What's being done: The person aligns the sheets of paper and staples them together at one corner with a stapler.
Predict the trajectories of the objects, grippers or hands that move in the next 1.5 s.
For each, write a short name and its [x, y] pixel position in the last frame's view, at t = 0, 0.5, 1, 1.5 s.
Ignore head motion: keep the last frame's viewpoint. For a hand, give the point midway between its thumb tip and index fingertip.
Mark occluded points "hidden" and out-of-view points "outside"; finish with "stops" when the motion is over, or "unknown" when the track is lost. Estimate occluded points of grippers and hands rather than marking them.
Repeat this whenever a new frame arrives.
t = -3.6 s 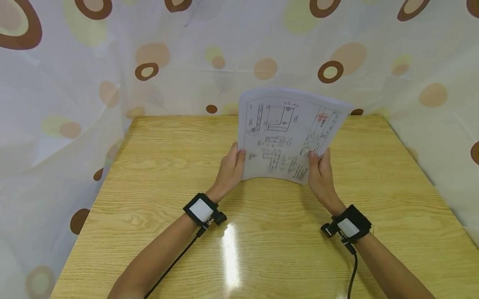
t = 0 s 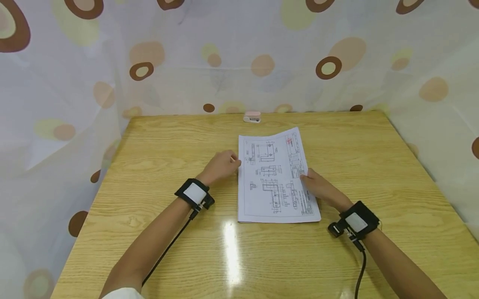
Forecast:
left hand: [245, 161] [246, 152] [248, 147] [252, 139]

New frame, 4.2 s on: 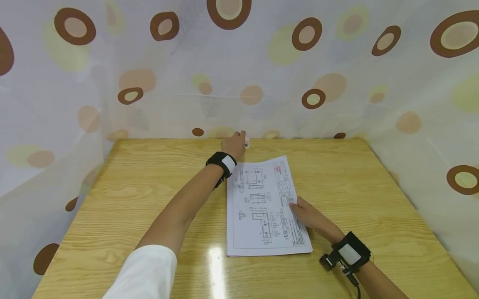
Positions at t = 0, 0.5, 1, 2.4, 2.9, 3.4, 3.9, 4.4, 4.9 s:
stack of printed paper sheets: [264, 206] [264, 207] [264, 208] [264, 202] [265, 201] [264, 199] stops
small pink stapler: [245, 142] [246, 142] [244, 144] [228, 149] [227, 150] [224, 154] [224, 154] stops
left hand: [249, 140] [249, 140] [246, 144] [232, 146] [231, 147] [229, 150] [228, 153] stops

